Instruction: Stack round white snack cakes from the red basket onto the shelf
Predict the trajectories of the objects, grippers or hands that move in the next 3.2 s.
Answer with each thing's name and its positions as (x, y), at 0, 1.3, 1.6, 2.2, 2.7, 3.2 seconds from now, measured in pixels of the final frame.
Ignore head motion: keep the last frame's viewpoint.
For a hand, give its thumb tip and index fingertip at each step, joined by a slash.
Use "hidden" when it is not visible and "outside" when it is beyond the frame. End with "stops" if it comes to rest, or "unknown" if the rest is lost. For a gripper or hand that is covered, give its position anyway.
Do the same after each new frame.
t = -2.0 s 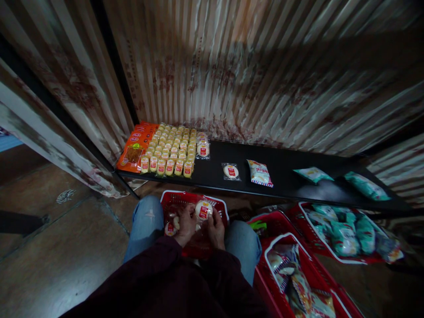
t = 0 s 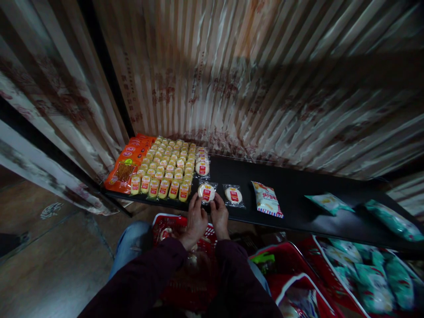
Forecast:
round white snack cake in clear wrapper: (207, 193) (203, 173) stops
left hand: (201, 211)/(203, 197) (205, 192)/(206, 180) stops
right hand: (212, 201)/(213, 193) (209, 180)/(209, 175) (209, 179)/(208, 175) (208, 178)/(208, 173) (210, 172)/(212, 170) (210, 174)/(212, 171)

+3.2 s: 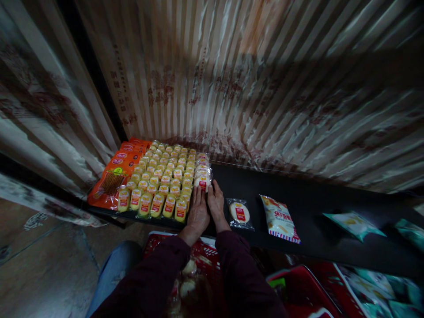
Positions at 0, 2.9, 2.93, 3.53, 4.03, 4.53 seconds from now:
round white snack cake in clear wrapper: hidden (171, 281) (172, 283) (180, 280) (182, 282) (185, 283)
left hand: (203, 205)/(205, 190) (168, 268)/(163, 274) (169, 268)/(163, 274) (176, 274)/(171, 259) (178, 272)/(176, 264) (178, 273)/(178, 262)
right hand: (211, 186)/(213, 181) (180, 281)/(178, 283) (180, 281)/(178, 283) (186, 287)/(185, 275) (187, 294)/(186, 282) (188, 301)/(189, 278)

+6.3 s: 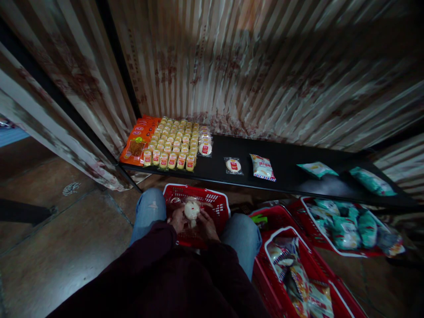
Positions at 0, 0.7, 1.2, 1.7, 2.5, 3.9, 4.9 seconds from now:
round white snack cake in clear wrapper: (191, 209) (194, 214) (195, 211) (197, 208) (205, 189) (209, 165) (208, 156)
left hand: (186, 206)/(188, 207) (192, 210)/(191, 210) (192, 217)/(190, 213) (190, 213)/(192, 208) (196, 195)/(201, 187) (203, 176)/(206, 165) (206, 174)/(209, 162)
right hand: (198, 214)/(197, 208) (197, 215)/(195, 217) (197, 215)/(195, 218) unknown

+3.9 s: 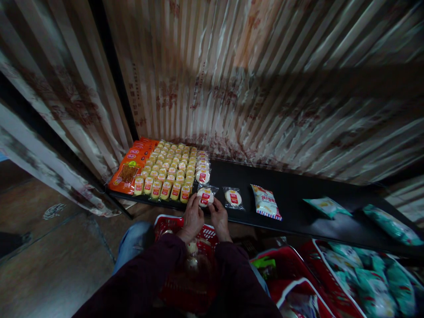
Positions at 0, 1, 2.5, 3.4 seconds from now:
round white snack cake in clear wrapper: (205, 197) (204, 185) (202, 183) (202, 178)
left hand: (198, 211)/(202, 197) (201, 207)/(205, 192) (202, 204)/(205, 191) (205, 196)/(210, 183)
right hand: (209, 202)/(209, 197) (209, 190)/(208, 186) (212, 174)/(212, 174) (215, 165)/(210, 165)

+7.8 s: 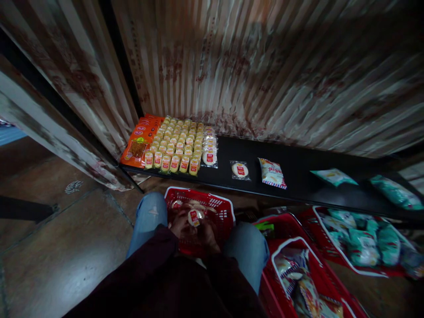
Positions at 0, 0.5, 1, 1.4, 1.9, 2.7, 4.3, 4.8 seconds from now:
round white snack cake in clear wrapper: (195, 217) (193, 225) (191, 219) (194, 219) (194, 221) (191, 219) (187, 222) (192, 224)

